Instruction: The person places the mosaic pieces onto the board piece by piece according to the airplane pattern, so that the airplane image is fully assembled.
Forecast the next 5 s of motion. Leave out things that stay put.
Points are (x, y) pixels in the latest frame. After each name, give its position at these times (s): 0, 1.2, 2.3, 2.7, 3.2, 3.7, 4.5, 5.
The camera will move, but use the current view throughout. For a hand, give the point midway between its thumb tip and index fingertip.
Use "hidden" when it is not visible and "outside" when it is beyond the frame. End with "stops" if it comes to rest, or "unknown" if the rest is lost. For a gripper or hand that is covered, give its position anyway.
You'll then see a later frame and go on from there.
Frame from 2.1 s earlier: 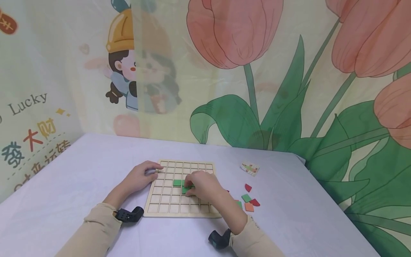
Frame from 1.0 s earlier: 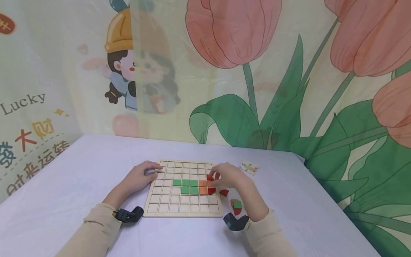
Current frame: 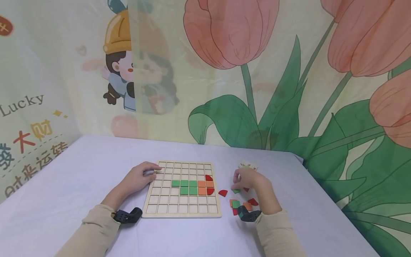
green square tile: (236, 191) (231, 186) (221, 173) (190, 175) (172, 188) stops
right hand: (234, 188) (230, 189) (220, 173) (190, 175) (172, 188) stops

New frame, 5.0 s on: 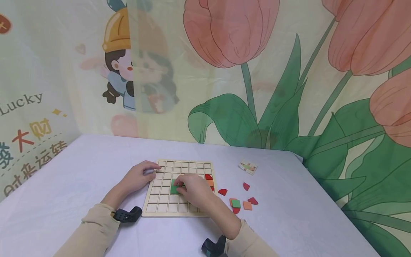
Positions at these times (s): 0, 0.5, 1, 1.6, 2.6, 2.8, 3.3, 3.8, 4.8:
green square tile: (236, 203) (236, 203) (236, 203) (236, 203) (236, 203) (236, 203) (233, 195) stops
right hand: (174, 189) (173, 191) (174, 192) (180, 196) (232, 194) (233, 197) (229, 190) (228, 194) (231, 198)

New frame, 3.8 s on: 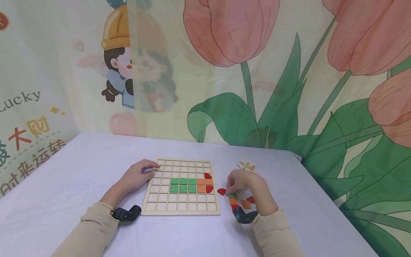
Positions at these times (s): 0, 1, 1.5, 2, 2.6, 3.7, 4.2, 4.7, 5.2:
green square tile: (232, 195) (230, 195) (232, 198) (230, 196) (227, 191) (175, 175) (164, 183) (165, 187) (164, 189)
right hand: (227, 193) (230, 197) (230, 198) (228, 194) (226, 195) (171, 178) (159, 182) (160, 187) (161, 191)

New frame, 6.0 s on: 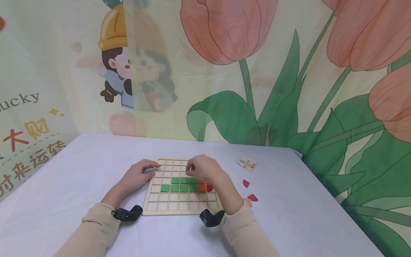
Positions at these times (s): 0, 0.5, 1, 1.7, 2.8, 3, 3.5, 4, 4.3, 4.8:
red quarter-circle tile: (221, 187) (221, 187) (219, 179) (219, 178) (219, 173) (218, 174) (219, 174) (218, 170) (202, 166) (170, 173)
right hand: (186, 175) (215, 184) (217, 182) (218, 182) (217, 177) (218, 177) (218, 177) (217, 171) (200, 165) (167, 173)

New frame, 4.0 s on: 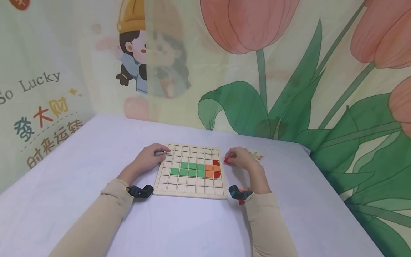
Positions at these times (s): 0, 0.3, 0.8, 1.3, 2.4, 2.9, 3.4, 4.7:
red quarter-circle tile: (227, 161) (211, 156) (181, 160) (175, 165) stops
red quarter-circle tile: (252, 175) (252, 175) (252, 175) (252, 175) (252, 175) (252, 175) (252, 175) (241, 169)
right hand: (225, 161) (209, 155) (178, 160) (169, 168) (173, 168) (176, 169) (221, 158) (240, 173)

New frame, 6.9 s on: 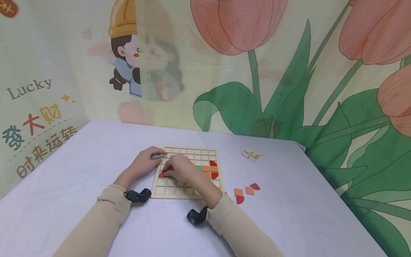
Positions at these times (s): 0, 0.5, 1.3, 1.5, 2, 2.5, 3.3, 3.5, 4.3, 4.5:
orange square tile: (239, 192) (239, 192) (239, 192) (239, 192) (239, 192) (238, 192) (228, 171) (212, 163) (190, 161) (190, 162)
right hand: (162, 174) (163, 175) (165, 177) (170, 176) (229, 183) (235, 193) (224, 171) (210, 162) (189, 160) (189, 160)

